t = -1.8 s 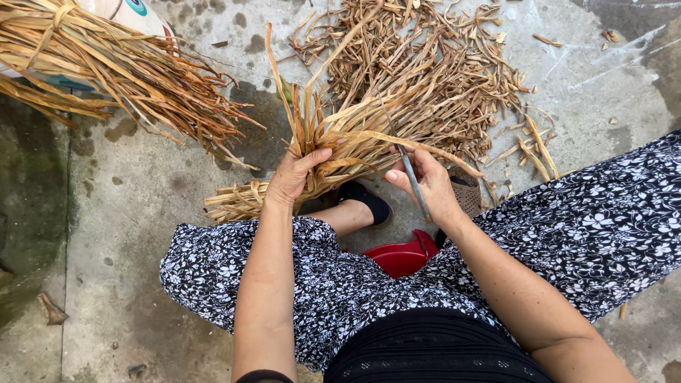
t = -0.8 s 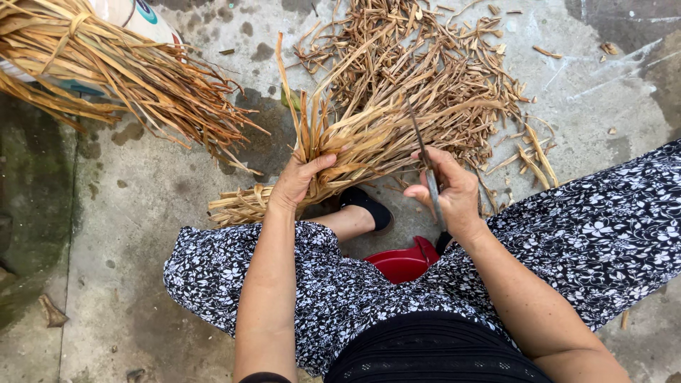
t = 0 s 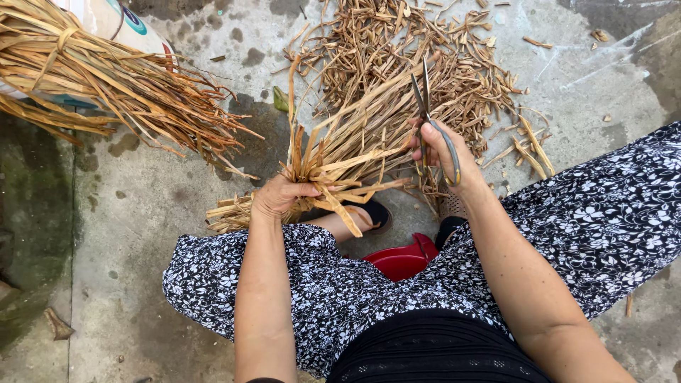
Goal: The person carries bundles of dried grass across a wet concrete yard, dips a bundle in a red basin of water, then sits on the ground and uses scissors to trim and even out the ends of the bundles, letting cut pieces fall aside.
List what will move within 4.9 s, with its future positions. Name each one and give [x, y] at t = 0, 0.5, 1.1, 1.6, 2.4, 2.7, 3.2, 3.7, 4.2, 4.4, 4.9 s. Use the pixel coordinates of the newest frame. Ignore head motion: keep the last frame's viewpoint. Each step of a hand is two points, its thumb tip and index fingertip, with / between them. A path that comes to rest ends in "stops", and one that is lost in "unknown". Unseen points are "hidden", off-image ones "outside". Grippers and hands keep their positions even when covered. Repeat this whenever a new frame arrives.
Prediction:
metal scissors: [430, 123] [468, 111] [391, 168] [435, 127] [414, 146] [405, 171] [379, 176] [417, 144] [363, 191] [378, 170] [401, 157]
left hand: [315, 193]/[326, 171] [304, 176]/[309, 161] [293, 165]/[298, 156] [302, 160]/[306, 149] [299, 151]/[305, 143] [280, 143]/[292, 132] [287, 152]/[301, 144] [272, 141]/[286, 131] [263, 138]/[278, 125] [267, 139]/[280, 125] [273, 138]/[283, 125]
right hand: [426, 126]/[413, 124] [459, 113]/[451, 114] [386, 177]/[376, 170] [416, 142]/[413, 140] [398, 162]/[399, 154] [395, 174]/[389, 177] [384, 169]/[365, 181] [404, 153]/[397, 155] [364, 193]/[353, 196] [372, 179]/[366, 172] [389, 165]/[389, 161]

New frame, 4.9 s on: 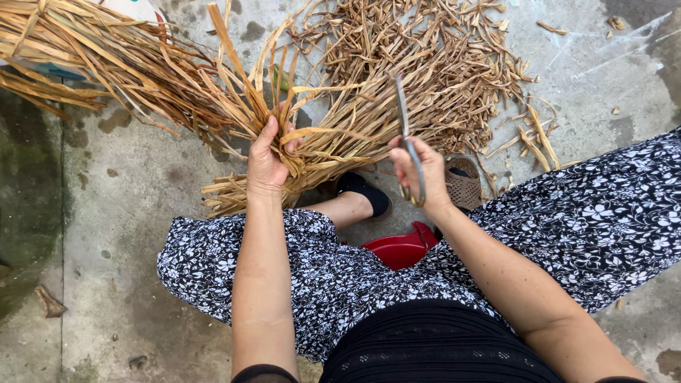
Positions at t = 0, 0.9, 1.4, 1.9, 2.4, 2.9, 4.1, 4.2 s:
metal scissors: [406, 143] [397, 214] [395, 217] [396, 218] [397, 213] [440, 181] [387, 156] [388, 154]
tied bundle of pale dried grass: [325, 147] [332, 155] [347, 143] [342, 147] [345, 139] [341, 142] stops
left hand: [273, 118]/[284, 105] [382, 220]/[386, 199] [365, 154]/[341, 117] [369, 188]/[366, 170] [340, 141]/[345, 130] [330, 127]/[346, 128] [353, 140]/[366, 145] [355, 141]/[367, 146]
right hand: [394, 150]/[394, 146] [405, 222]/[416, 215] [400, 227]/[410, 220] [402, 222]/[411, 218] [409, 214]/[415, 211] [428, 198]/[433, 171] [382, 184]/[394, 144] [383, 183]/[394, 145]

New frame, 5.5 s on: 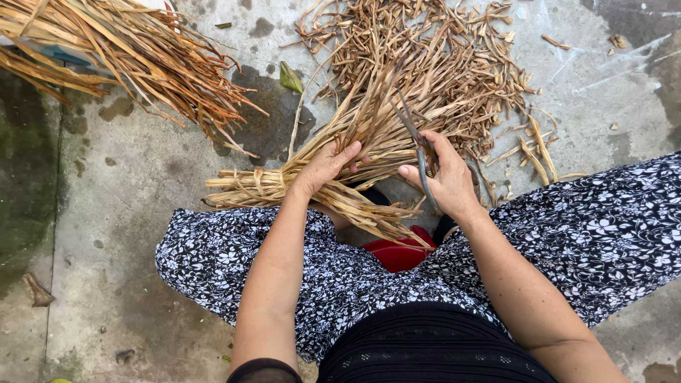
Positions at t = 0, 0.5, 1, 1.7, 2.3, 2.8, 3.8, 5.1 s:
metal scissors: [418, 147] [426, 141] [421, 152] [422, 150] [417, 149] [430, 143] [416, 164] [429, 140]
left hand: [359, 143]/[368, 149] [364, 150]/[366, 152] [359, 146]/[359, 128] [348, 133]/[359, 132] [357, 143]/[360, 134] [359, 145]/[359, 129] [362, 150]/[366, 125] [373, 168]/[386, 153]
right hand: [400, 171]/[421, 135] [408, 161]/[421, 134] [405, 165]/[419, 140] [403, 170]/[416, 143] [403, 170]/[422, 139] [413, 161]/[426, 137] [404, 179]/[407, 162] [416, 152]/[418, 142]

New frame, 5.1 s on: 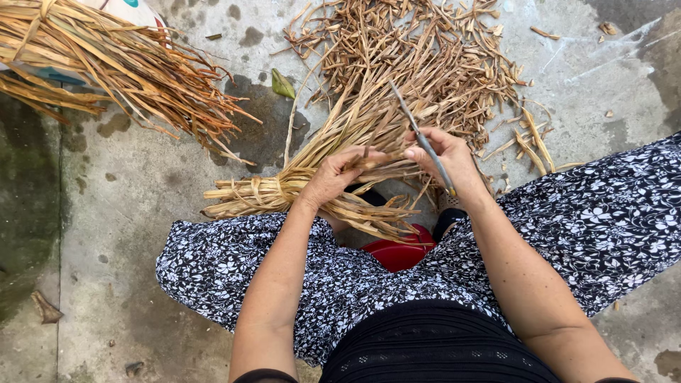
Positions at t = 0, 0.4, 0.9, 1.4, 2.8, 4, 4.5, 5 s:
metal scissors: [420, 138] [434, 133] [424, 148] [418, 152] [401, 164] [388, 172] stops
left hand: [367, 169]/[378, 153] [341, 153]/[342, 131] [340, 153]/[341, 129] [346, 157]/[349, 133] [332, 144]/[329, 121] [327, 135]/[326, 127] stops
right hand: [408, 151]/[410, 140] [418, 145]/[421, 133] [406, 161]/[410, 143] [402, 164]/[411, 139] [386, 180]/[392, 163] [377, 193]/[391, 163] stops

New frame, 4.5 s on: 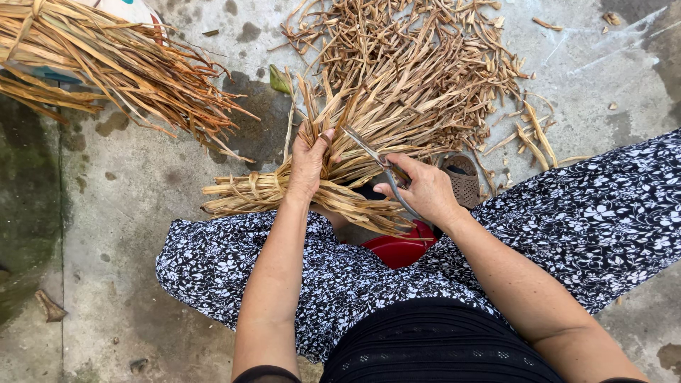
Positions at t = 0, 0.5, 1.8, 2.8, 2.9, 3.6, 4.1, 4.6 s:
metal scissors: [385, 167] [385, 165] [399, 160] [413, 152] [399, 154] [427, 139] [396, 149] [432, 132]
left hand: [331, 131]/[327, 122] [330, 131]/[326, 122] [327, 137]/[326, 123] [321, 141]/[326, 129] [319, 142]/[326, 133] [312, 147]/[319, 139] [323, 157]/[330, 146] [324, 156]/[330, 146]
right hand: [376, 191]/[388, 158] [377, 188]/[389, 156] [389, 166]/[386, 168] [403, 153]/[396, 156] [397, 157]/[388, 159] [409, 142]/[405, 148] [389, 154]/[383, 158] [424, 142]/[418, 130]

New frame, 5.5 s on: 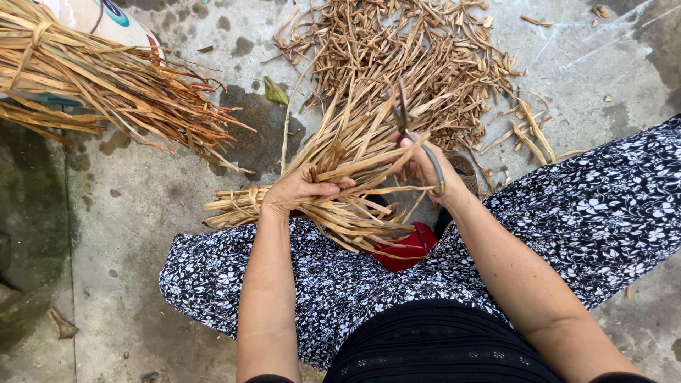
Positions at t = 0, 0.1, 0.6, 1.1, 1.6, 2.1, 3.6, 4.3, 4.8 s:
metal scissors: [409, 135] [418, 128] [499, 105] [393, 206] [389, 222] [391, 220] [378, 156] [383, 152] [383, 146]
left hand: [335, 191]/[346, 179] [337, 193]/[348, 181] [374, 204]/[376, 195] [376, 208]/[373, 190] [361, 147]/[328, 115] [346, 148]/[336, 132] [328, 137]/[348, 136] [330, 135]/[343, 124] [339, 138]/[348, 123]
right hand: [402, 141]/[392, 140] [409, 137]/[400, 135] [465, 115]/[473, 106] [394, 216]/[405, 208] [398, 224]/[402, 222] [401, 219]/[404, 219] [375, 185]/[382, 147] [377, 176]/[387, 142] [379, 174]/[388, 140]

